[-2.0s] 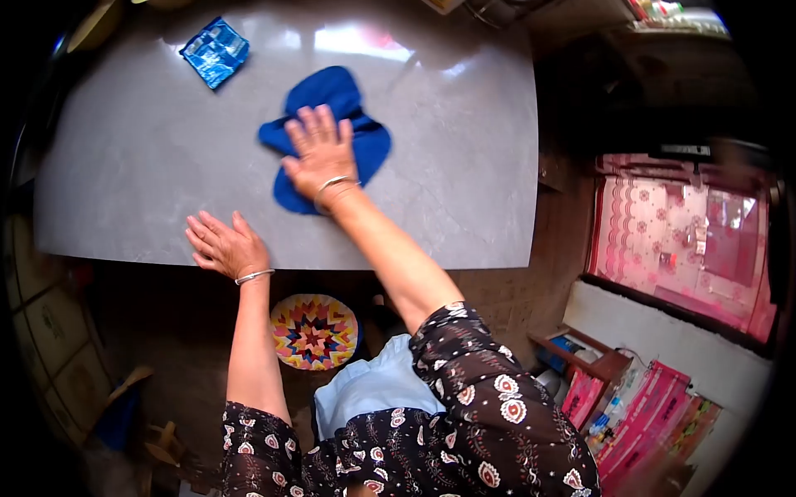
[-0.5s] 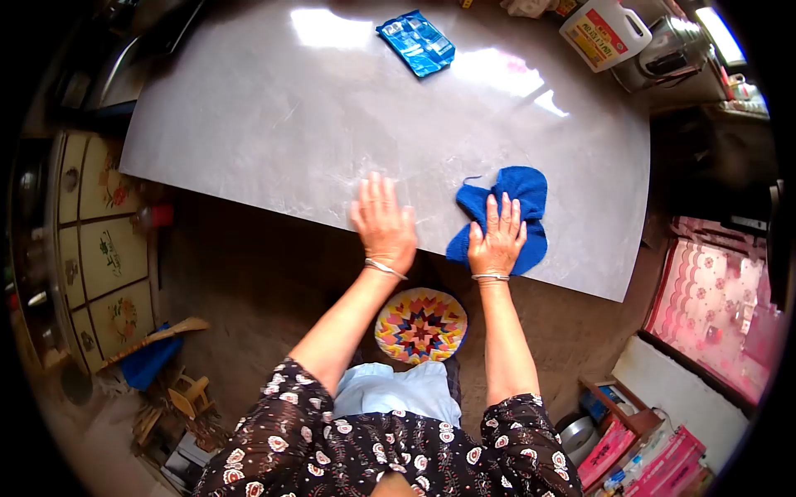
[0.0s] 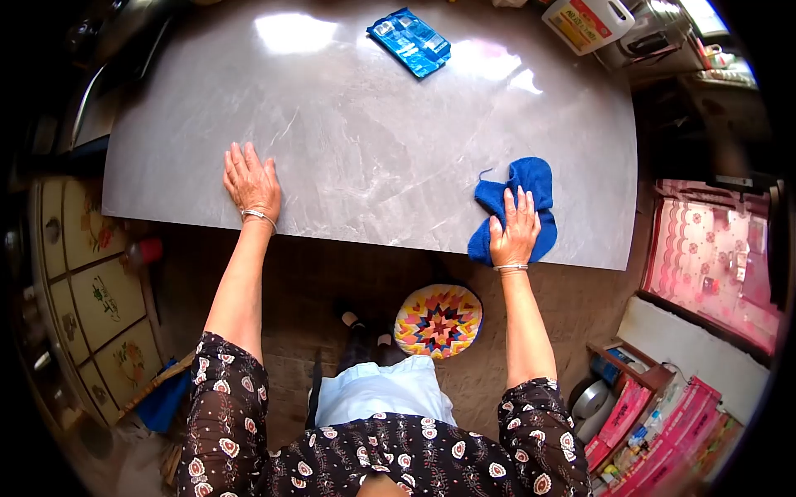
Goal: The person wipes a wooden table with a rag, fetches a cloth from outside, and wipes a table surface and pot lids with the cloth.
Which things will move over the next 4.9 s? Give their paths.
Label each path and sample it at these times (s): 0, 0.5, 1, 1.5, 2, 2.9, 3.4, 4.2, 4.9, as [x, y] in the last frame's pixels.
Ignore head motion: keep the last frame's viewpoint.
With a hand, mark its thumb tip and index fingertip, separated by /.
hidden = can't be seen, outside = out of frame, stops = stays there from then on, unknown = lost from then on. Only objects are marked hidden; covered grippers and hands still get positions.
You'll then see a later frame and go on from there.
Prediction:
blue cloth: [514, 211] [508, 205] [336, 104] [496, 56] [465, 21] outside outside outside [476, 63]
blue plastic packet: [409, 42] [409, 42] [409, 42] [521, 17] [528, 28] stops
right hand: [494, 217]/[509, 190] [488, 196]/[511, 173] [300, 125]/[301, 89] [482, 40]/[501, 31] [446, 4]/outside outside outside outside [455, 65]/[470, 43]

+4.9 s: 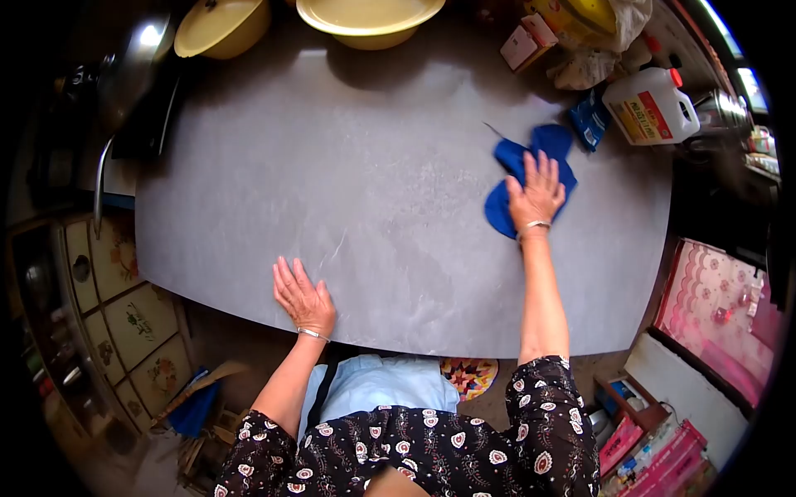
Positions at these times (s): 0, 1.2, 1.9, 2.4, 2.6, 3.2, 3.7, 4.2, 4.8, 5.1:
blue cloth: [531, 180] [389, 245] [290, 71] [265, 76] [214, 102] [274, 118] [319, 122] [317, 110] [215, 98] [276, 77]
yellow enamel pot with lid: [221, 24] [221, 24] [221, 24] [221, 24] [221, 24] [221, 24] [226, 14] [226, 102] [244, 154] [248, 152]
left hand: [318, 284]/[295, 260] [176, 245]/[159, 232] [173, 228]/[155, 212] [173, 231]/[155, 214] [173, 230]/[155, 213] [172, 219]/[157, 205] [196, 46]/[199, 53] [183, 151]/[184, 150] [199, 112]/[199, 112] [195, 114]/[192, 126]
right hand: [509, 178]/[529, 154] [360, 237]/[379, 211] [270, 74]/[279, 46] [243, 78]/[252, 49] [196, 116]/[198, 89] [263, 139]/[265, 108] [304, 133]/[314, 104] [325, 100]/[338, 90] [210, 100]/[214, 85] [271, 82]/[289, 77]

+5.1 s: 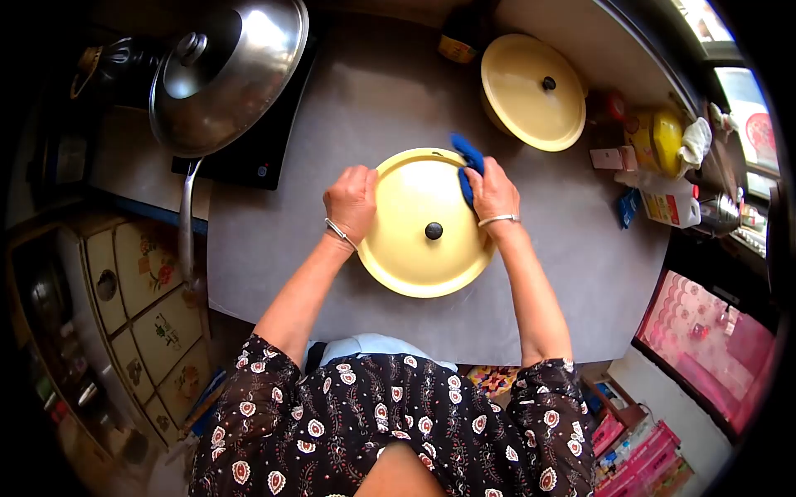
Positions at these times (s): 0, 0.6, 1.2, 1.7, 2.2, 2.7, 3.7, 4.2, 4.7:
blue cloth: [469, 164] [457, 204] [473, 301] [421, 231] [463, 317] [455, 220] [463, 269] [471, 266] [428, 275]
yellow enamel pot with lid: [427, 224] [422, 261] [411, 293] [413, 297] [404, 296] [420, 275] [429, 271] [430, 263] [442, 259]
left hand: [371, 172]/[365, 184] [422, 193]/[410, 194] [394, 223]/[385, 229] [402, 230]/[390, 234] [369, 238]/[359, 245] [396, 218]/[382, 221] [389, 233]/[373, 245] stops
right hand: [468, 170]/[481, 169] [458, 208]/[472, 203] [473, 295]/[481, 286] [423, 240]/[439, 233] [461, 309]/[475, 295] [453, 223]/[465, 218] [459, 285]/[461, 261] [469, 290]/[477, 271] [407, 275]/[415, 255]

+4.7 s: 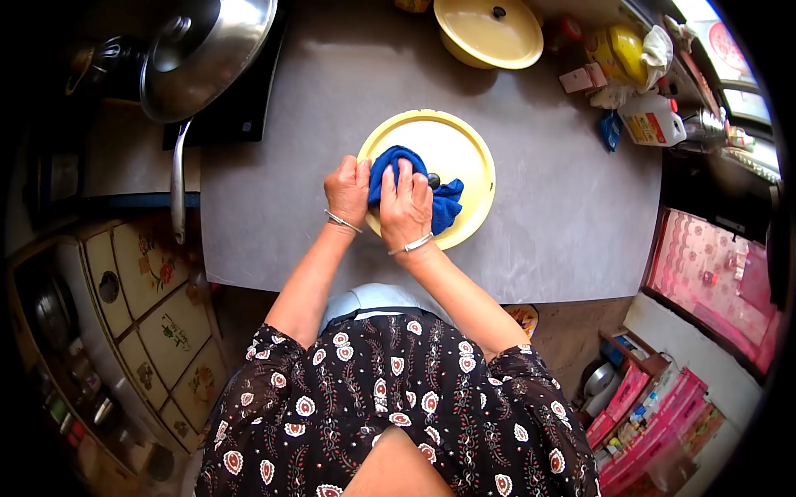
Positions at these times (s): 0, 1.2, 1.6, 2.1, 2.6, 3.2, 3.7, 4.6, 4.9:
blue cloth: [410, 186] [413, 151] [417, 154] [462, 160] [478, 113] [474, 63] [476, 67] [477, 108] [442, 66]
yellow enamel pot with lid: [425, 180] [340, 21] [334, 2] stops
yellow enamel pot with lid: [489, 29] [489, 29] [489, 29] [474, 44] [427, 123] [440, 115] [439, 117] [445, 122] [450, 117]
left hand: [366, 160]/[358, 175] [289, 43]/[292, 57] [424, 34]/[416, 47] [444, 52]/[441, 48] [374, 91]/[364, 89] [399, 64]/[390, 70] [394, 72]/[387, 76] [409, 68]/[399, 71] [404, 70]/[394, 75]
right hand: [389, 190]/[394, 168] [428, 167]/[423, 147] [430, 167]/[431, 149] [473, 171]/[476, 154] [483, 137]/[489, 117] [458, 78]/[457, 59] [477, 83]/[476, 63] [484, 127]/[476, 103] [450, 77]/[432, 66]

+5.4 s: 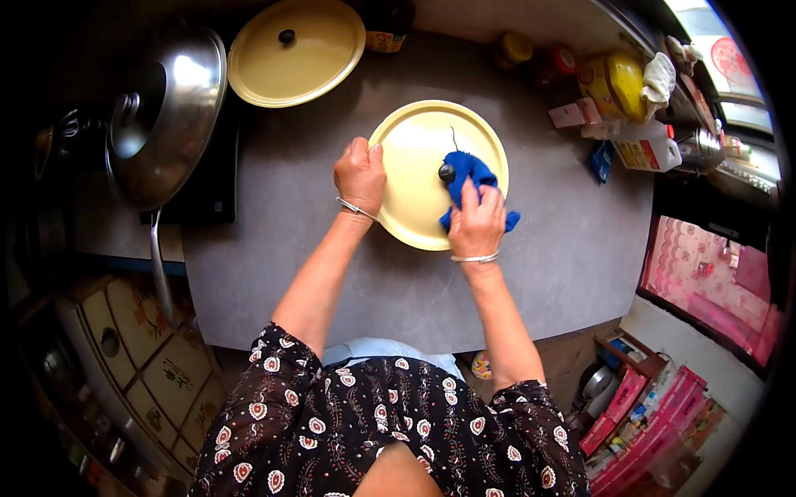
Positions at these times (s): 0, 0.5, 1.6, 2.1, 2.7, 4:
blue cloth: [473, 186] [426, 196] [454, 109] [480, 121] [509, 222] [507, 173]
yellow enamel pot with lid: [438, 175] [438, 177] [444, 169] [458, 176] [454, 213] [460, 211]
left hand: [377, 148]/[370, 157] [374, 159]/[369, 168] [414, 113]/[404, 112] [416, 128]/[405, 133] [399, 187]/[389, 191] [414, 172]/[406, 178]
right hand: [461, 204]/[468, 180] [419, 214]/[410, 189] [475, 129]/[459, 103] [494, 127]/[492, 112] [511, 226]/[520, 219] [511, 174]/[515, 164]

